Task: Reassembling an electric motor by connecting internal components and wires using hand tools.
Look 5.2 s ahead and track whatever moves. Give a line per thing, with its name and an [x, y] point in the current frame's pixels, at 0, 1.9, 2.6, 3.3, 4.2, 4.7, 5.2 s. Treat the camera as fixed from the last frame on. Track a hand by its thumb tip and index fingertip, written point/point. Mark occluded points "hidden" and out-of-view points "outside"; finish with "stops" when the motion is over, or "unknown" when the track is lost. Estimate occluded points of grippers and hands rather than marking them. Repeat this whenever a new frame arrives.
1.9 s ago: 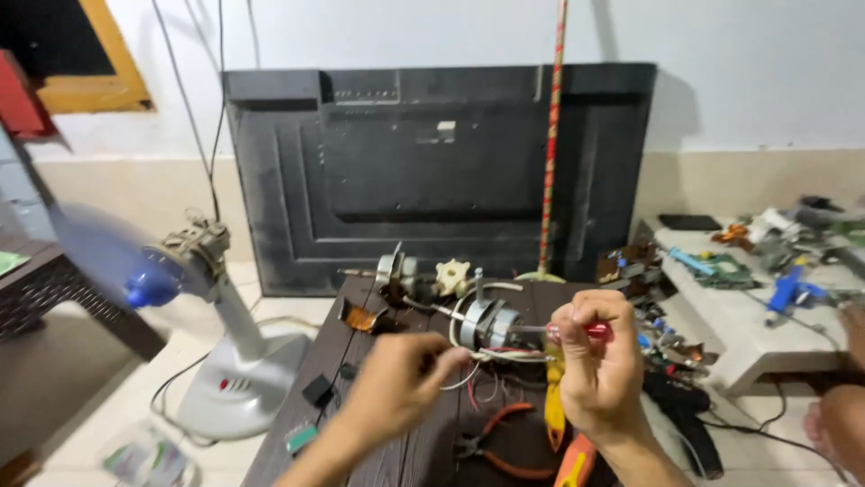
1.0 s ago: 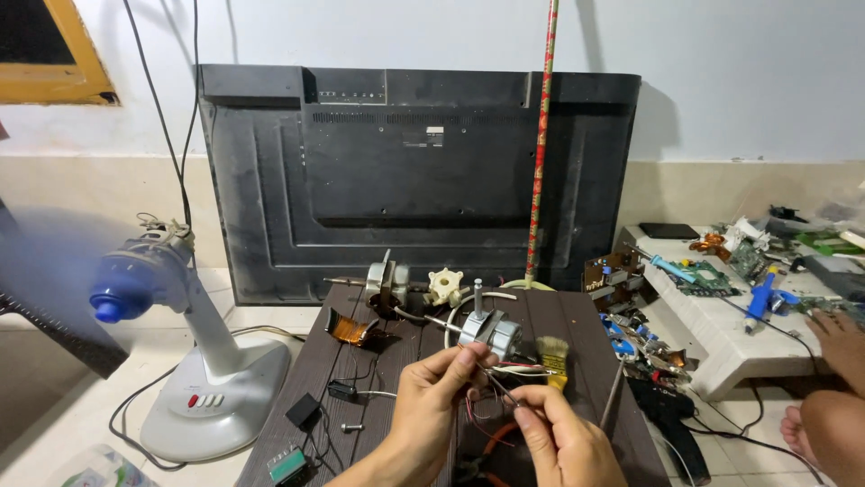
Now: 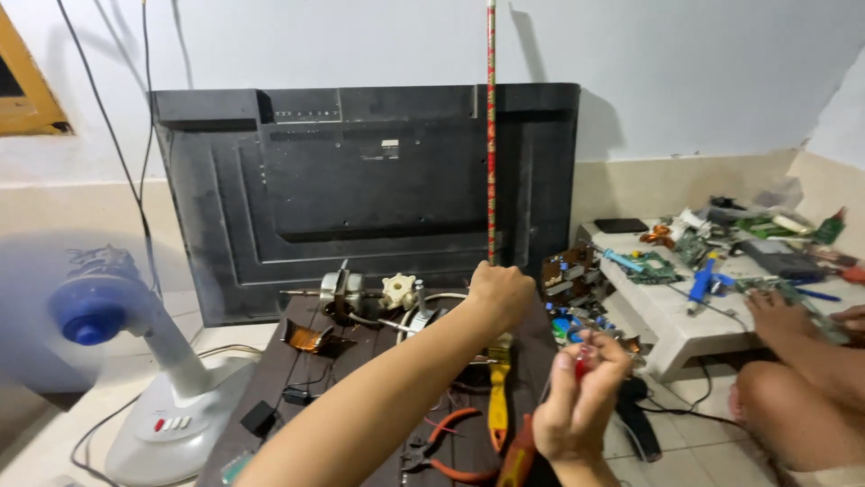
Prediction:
left hand: [519, 298]/[509, 301] [406, 324]/[384, 288] [408, 320]/[392, 291] [409, 322]/[394, 292] [419, 328]/[408, 292] stops

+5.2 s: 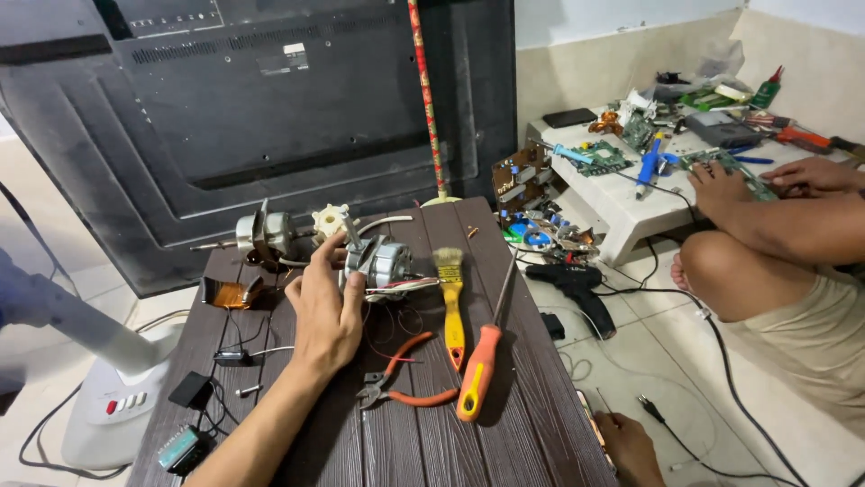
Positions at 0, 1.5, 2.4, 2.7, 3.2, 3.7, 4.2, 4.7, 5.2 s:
yellow paintbrush: [451, 308] [451, 308] [451, 308] [451, 308] [451, 308] [453, 318] [471, 235] [426, 291] [403, 245]
small red-handled screwdriver: hidden hidden [696, 340] [511, 294] [500, 271] [483, 286] [461, 305] stops
left hand: [358, 271]/[343, 231] [388, 279]/[350, 234] [416, 301]/[355, 243] [408, 287]/[353, 242] [395, 286]/[360, 241] [388, 286]/[352, 231] [388, 286]/[354, 239] [389, 278]/[360, 244] [389, 280]/[360, 245]

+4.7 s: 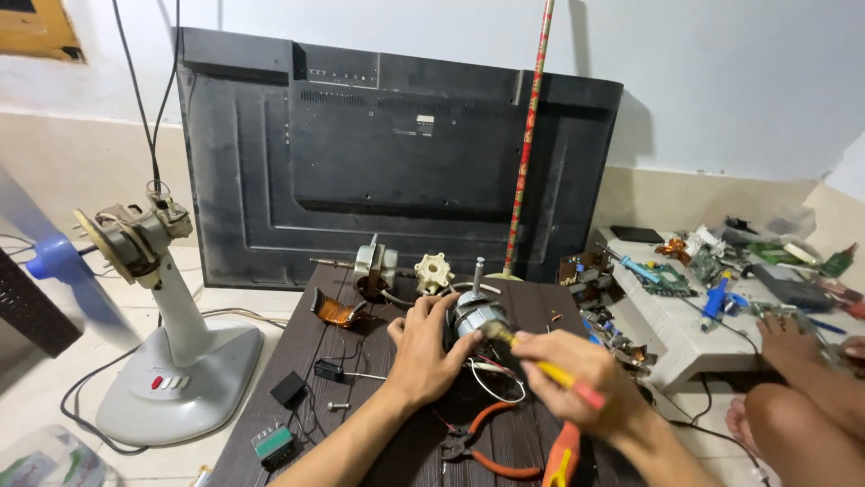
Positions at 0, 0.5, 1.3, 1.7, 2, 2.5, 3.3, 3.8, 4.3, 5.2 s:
silver electric motor with wires: [478, 319] [479, 322] [479, 325] [480, 327] [477, 327] [479, 325] [482, 330] stops
yellow paintbrush: [541, 363] [542, 317] [491, 291] [503, 275] [513, 316] [547, 351] [585, 357] [580, 366] [578, 348] [553, 362]
right hand: [542, 359]/[530, 343] [525, 325]/[507, 308] [495, 303]/[478, 297] [511, 299]/[491, 293] [504, 320]/[485, 312] [536, 352]/[527, 341] [552, 363]/[547, 353] [549, 364]/[546, 352] [553, 348]/[548, 347] [533, 358]/[535, 344]

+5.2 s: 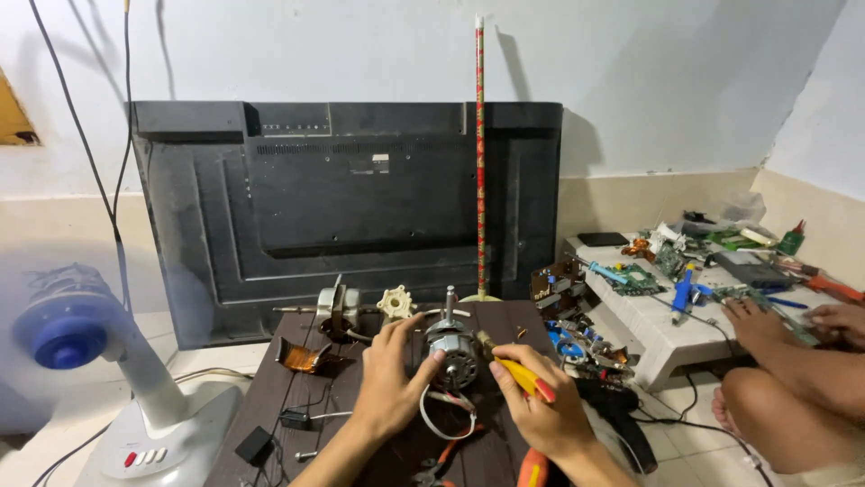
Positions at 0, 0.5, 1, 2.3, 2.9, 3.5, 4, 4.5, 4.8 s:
silver electric motor with wires: [451, 354] [446, 365] [445, 368] [450, 372] [449, 372] [453, 370] [453, 369] [454, 369] [445, 358]
yellow paintbrush: [515, 369] [531, 386] [532, 392] [536, 335] [491, 317] [488, 293] [501, 279] [541, 341] [523, 384]
left hand: [439, 355]/[420, 317] [465, 368]/[415, 369] [438, 383]/[445, 331] [472, 421]/[456, 332] [467, 415]/[421, 303] [472, 416]/[416, 303] [471, 420]/[434, 302] [481, 426]/[466, 335] [474, 382]/[459, 337]
right hand: [497, 369]/[498, 354] [515, 380]/[511, 376] [510, 394]/[506, 390] [511, 331]/[506, 345] [480, 305]/[478, 325] [476, 283]/[480, 304] [483, 280]/[482, 292] [520, 338]/[516, 347] [501, 380]/[498, 388]

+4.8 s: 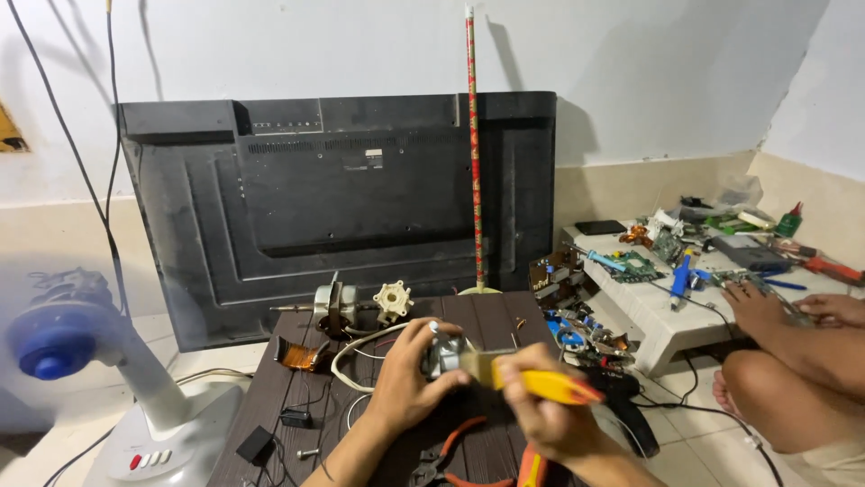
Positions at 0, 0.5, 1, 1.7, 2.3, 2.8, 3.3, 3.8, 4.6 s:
silver electric motor with wires: [445, 354] [434, 356] [435, 357] [439, 356] [434, 345] [432, 347] [416, 334] [409, 338] [410, 348]
yellow paintbrush: [524, 379] [530, 356] [511, 303] [538, 320] [504, 410] [508, 396] [518, 367] [507, 345] [497, 332]
left hand: [475, 378]/[458, 333] [434, 337]/[441, 319] [422, 334]/[435, 323] [429, 334]/[440, 318] [451, 360]/[433, 309] [458, 367]/[436, 314] [417, 325]/[408, 294] [380, 321]/[407, 300] [364, 319]/[418, 310]
right hand: [501, 376]/[499, 383] [509, 349]/[506, 357] [499, 297]/[496, 305] [520, 313]/[517, 326] [489, 404]/[482, 399] [489, 385]/[487, 393] [488, 371]/[485, 359] [487, 352]/[478, 343] [477, 332]/[471, 339]

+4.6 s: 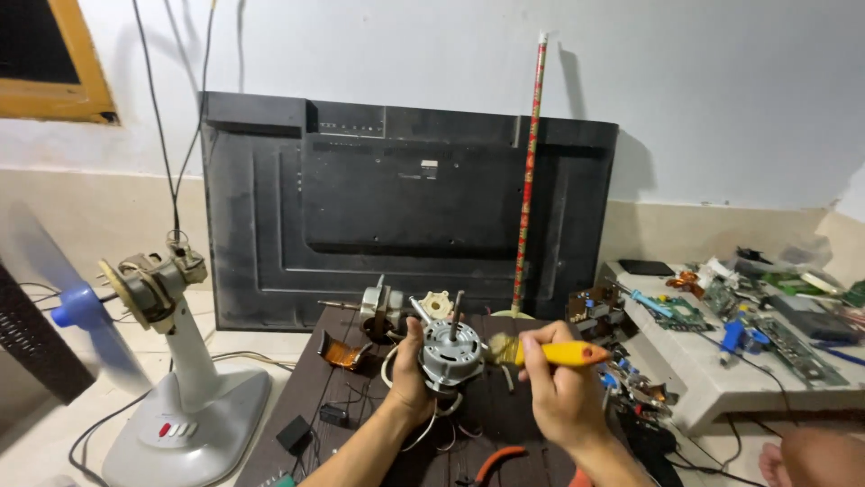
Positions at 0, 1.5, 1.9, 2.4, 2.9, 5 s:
silver electric motor with wires: [451, 354] [466, 368] [464, 368] [463, 366] [465, 365] [451, 353]
yellow paintbrush: [546, 353] [538, 330] [545, 349] [551, 365] [523, 371] [524, 428]
left hand: [412, 319]/[461, 318] [443, 330]/[478, 335] [435, 324]/[476, 334] [434, 325]/[475, 337] [441, 328]/[475, 333] [399, 317]/[449, 301]
right hand: [526, 350]/[518, 356] [516, 317]/[517, 333] [524, 339]/[525, 359] [527, 354]/[525, 374] [492, 370]/[495, 376] unknown

